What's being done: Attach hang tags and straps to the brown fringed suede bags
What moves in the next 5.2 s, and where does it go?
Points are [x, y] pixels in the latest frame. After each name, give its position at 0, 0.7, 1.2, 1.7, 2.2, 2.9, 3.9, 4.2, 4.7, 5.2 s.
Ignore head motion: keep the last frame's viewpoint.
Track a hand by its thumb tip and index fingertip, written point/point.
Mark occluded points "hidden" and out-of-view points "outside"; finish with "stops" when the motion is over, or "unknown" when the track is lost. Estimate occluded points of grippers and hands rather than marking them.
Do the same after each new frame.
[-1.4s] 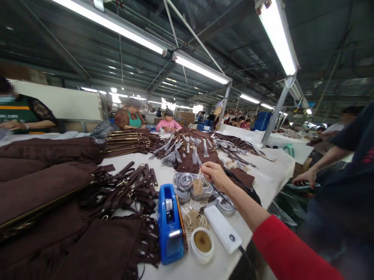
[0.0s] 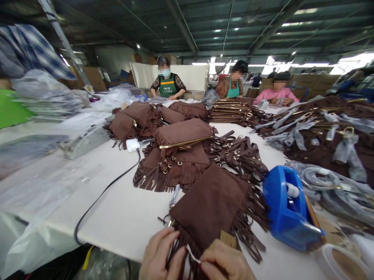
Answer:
brown fringed suede bag: [209, 207] [211, 203] [212, 202] [213, 201] [215, 202] [217, 201] stops
kraft paper hang tag with string: hidden [232, 254] [229, 251] [229, 248] [224, 257] [216, 249] hidden hidden hidden hidden
plastic-wrapped wrist strap with gold clasp: hidden [156, 271] [154, 251] hidden hidden hidden [124, 227] [126, 227] [151, 189] [150, 188]

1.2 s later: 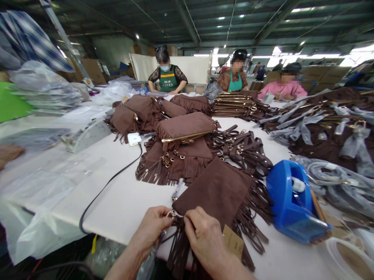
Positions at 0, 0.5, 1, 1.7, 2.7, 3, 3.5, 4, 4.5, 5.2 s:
kraft paper hang tag with string: [233, 243] [232, 241] [227, 249] [220, 241] hidden hidden hidden hidden hidden [210, 227]
plastic-wrapped wrist strap with gold clasp: [158, 243] hidden hidden hidden [128, 219] [130, 219] [154, 182] stops
left hand: [175, 221]/[176, 220] [172, 217]/[174, 220] [169, 215]/[172, 218] [166, 215]/[172, 217] [166, 223]/[169, 226] [160, 229]/[159, 226] [156, 222]/[161, 208] [168, 217]/[172, 219] [159, 220]/[163, 226] [150, 234]/[152, 240]
right hand: [189, 218]/[186, 225] [187, 215]/[186, 221] [186, 209]/[182, 213] [181, 204]/[179, 209] [177, 210]/[175, 213] [177, 211]/[175, 215] [177, 212]/[175, 216] [178, 211]/[175, 216] [179, 214]/[176, 215] [170, 220]/[167, 224]

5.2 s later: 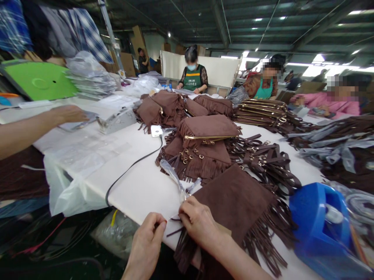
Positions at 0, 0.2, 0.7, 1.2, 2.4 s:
kraft paper hang tag with string: [223, 231] [224, 231] [224, 231] [222, 231] [208, 217]
left hand: [165, 221]/[164, 227] [172, 221]/[172, 211] [178, 215]/[179, 219] [178, 213]/[177, 218] [169, 213]/[165, 217]
right hand: [183, 213]/[179, 216] [183, 214]/[179, 217] [184, 215]/[181, 218] [186, 218]/[184, 220] [209, 221]/[206, 215]

